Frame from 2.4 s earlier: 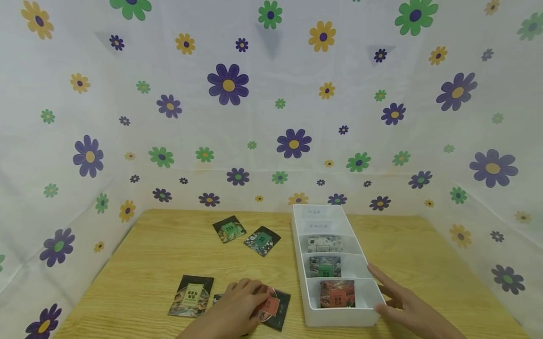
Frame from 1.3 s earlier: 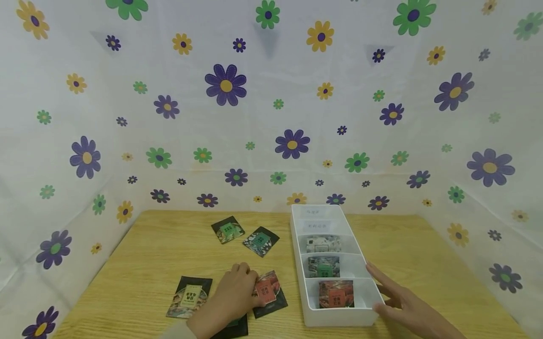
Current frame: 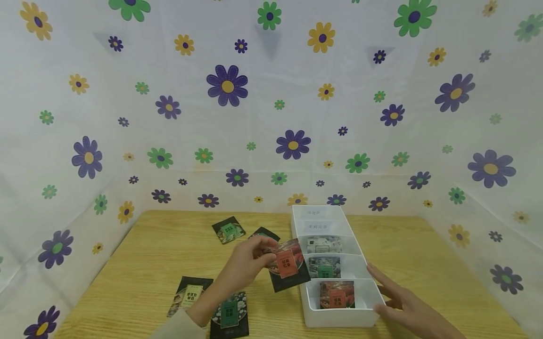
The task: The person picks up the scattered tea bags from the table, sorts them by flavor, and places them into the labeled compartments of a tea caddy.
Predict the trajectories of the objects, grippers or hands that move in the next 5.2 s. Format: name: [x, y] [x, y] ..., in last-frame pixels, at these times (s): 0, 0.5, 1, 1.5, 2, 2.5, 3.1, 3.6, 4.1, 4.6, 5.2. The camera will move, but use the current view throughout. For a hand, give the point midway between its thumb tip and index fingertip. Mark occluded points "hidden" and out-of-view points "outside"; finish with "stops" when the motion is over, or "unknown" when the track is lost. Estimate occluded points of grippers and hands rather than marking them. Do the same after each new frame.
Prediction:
red-label tea bag: [287, 265] [324, 271] [336, 287] [342, 296] [339, 295] stops
left hand: [279, 249] [314, 256] [331, 273] [335, 285] [328, 280] [327, 280] [290, 267] [251, 249] [227, 232] [226, 222] [231, 224]

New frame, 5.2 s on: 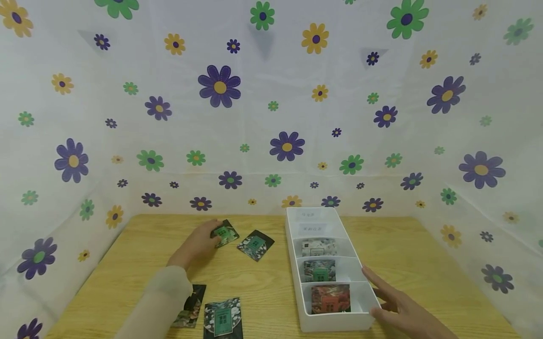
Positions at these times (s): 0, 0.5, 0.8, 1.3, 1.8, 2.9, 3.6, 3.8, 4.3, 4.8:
green-label tea bag: [223, 234] [224, 235] [223, 240] [222, 241] [225, 241] [210, 236] [266, 217] [279, 214] [301, 217] [315, 227]
left hand: [225, 227] [228, 235] [222, 242] [221, 241] [227, 236] [211, 226] [260, 208] [271, 206] [294, 209] [307, 218]

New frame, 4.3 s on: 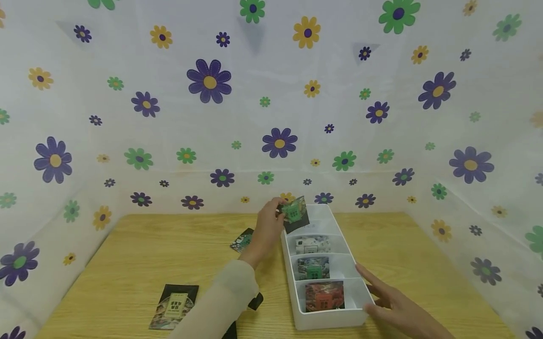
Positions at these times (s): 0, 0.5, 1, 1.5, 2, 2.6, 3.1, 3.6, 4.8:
green-label tea bag: [294, 215] [308, 224] stops
left hand: [287, 206] [300, 216] [301, 220] [269, 215] [245, 229] [250, 238] [252, 241] [241, 235] [248, 220]

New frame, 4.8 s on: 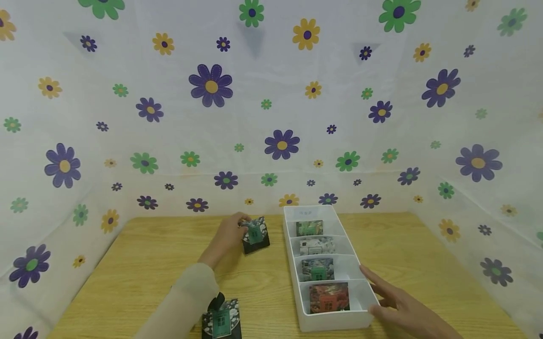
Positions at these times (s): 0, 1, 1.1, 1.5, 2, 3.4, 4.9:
teal-label tea bag: [255, 234] [279, 205] [283, 206] [298, 213] [305, 219] [310, 228] [309, 228]
left hand: [252, 222] [273, 195] [277, 195] [291, 202] [298, 209] [299, 216] [219, 257]

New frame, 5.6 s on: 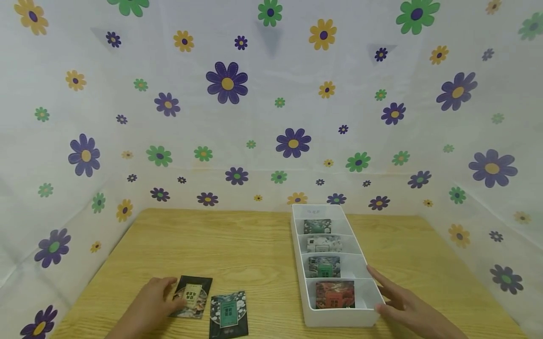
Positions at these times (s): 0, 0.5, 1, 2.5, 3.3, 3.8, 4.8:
yellow-label tea bag: [190, 297] [195, 290] [195, 287] [213, 282] [245, 228] [284, 199] [310, 206]
left hand: [190, 286] [197, 283] [190, 290] [203, 274] [238, 214] [275, 191] [301, 196]

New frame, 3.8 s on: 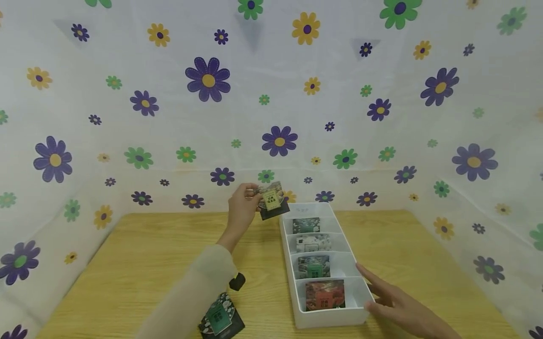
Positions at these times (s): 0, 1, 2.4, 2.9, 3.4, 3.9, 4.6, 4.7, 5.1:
yellow-label tea bag: [271, 200] [298, 205] [303, 212] stops
teal-label tea bag: [220, 318] [220, 318] [220, 318] [220, 318] [220, 318] [220, 318] [218, 319] [217, 316] [207, 304]
left hand: [262, 191] [289, 195] [287, 203] [258, 216] [241, 249] [224, 289] [230, 308] [228, 306] [218, 289]

